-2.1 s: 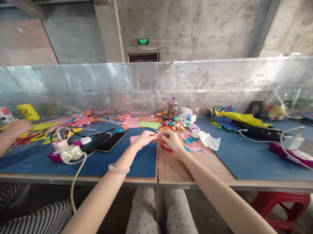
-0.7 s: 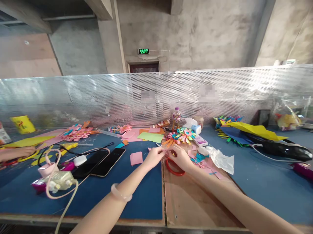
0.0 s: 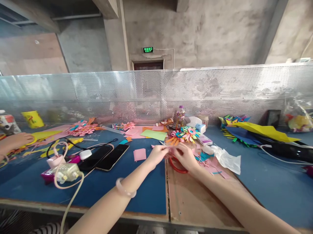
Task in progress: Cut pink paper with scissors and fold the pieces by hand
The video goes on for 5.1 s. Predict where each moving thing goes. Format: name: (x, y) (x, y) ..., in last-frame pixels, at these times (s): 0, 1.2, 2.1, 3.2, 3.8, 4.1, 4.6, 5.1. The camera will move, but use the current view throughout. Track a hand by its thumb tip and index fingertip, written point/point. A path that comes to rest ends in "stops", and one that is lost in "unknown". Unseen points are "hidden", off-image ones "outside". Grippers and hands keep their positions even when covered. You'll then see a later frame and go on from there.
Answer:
small folded pink paper piece: (170, 149) (174, 153) (177, 154) (173, 151) (173, 152) (174, 150) (172, 151) (172, 152)
left hand: (172, 148)/(175, 151) (175, 150)/(178, 155) (177, 153)/(178, 156) (174, 151)/(174, 151) (174, 151)/(174, 151) (172, 148)/(172, 148) (173, 151)/(173, 150) (173, 154)/(173, 152)
right hand: (175, 149)/(173, 152) (176, 150)/(178, 155) (177, 151)/(180, 154) (175, 150)/(173, 153) (174, 150)/(173, 151) (175, 149)/(176, 153) (174, 151)/(173, 153) (173, 151)/(173, 152)

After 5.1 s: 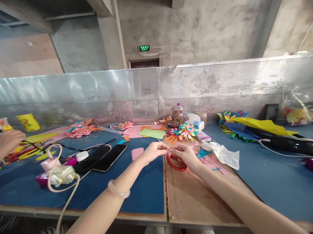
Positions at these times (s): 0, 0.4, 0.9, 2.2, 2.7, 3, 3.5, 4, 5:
small folded pink paper piece: (169, 150) (168, 151) (163, 154) stops
pink paper square: (137, 153) (137, 153) (138, 153) (161, 145) (159, 141) (159, 141) (164, 139) (168, 138) (167, 139)
left hand: (170, 152)/(170, 150) (168, 152)/(167, 150) (140, 154)/(140, 149) (160, 140)/(161, 142) (156, 138)/(158, 139) (157, 138)/(159, 139) (163, 144)/(162, 136) (163, 142)/(161, 137) (163, 141)/(162, 138)
right hand: (170, 149)/(170, 150) (169, 151)/(169, 153) (166, 154)/(168, 158) (166, 141)/(164, 141) (168, 143)/(164, 135) (164, 146)/(161, 146) (165, 142)/(165, 138) stops

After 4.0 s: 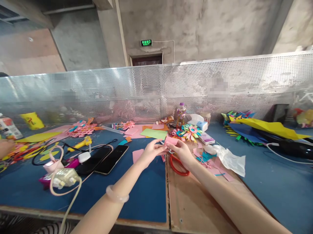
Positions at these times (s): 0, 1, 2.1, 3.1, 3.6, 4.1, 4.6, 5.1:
left hand: (165, 146)/(164, 140) (165, 145)/(164, 141) (162, 142)/(162, 139) (163, 143)/(163, 141) (162, 143)/(163, 142) (162, 143)/(163, 142) (161, 141)/(162, 141) (163, 143)/(163, 143)

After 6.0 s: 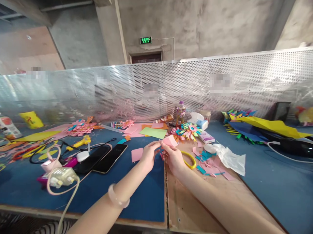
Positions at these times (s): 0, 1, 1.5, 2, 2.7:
right hand: (163, 144)/(161, 146) (166, 144)/(168, 147) (170, 142)/(172, 143) (171, 141)/(171, 146) (171, 143)/(172, 148)

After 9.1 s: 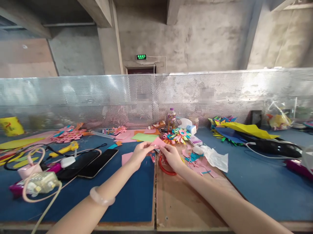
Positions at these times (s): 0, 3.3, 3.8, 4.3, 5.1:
pink paper square: (158, 143) (159, 142) (159, 143) (160, 147) (164, 151)
left hand: (156, 147)/(156, 146) (158, 146)/(158, 147) (157, 146)/(157, 148) (159, 149)/(159, 150) (163, 154)/(164, 155)

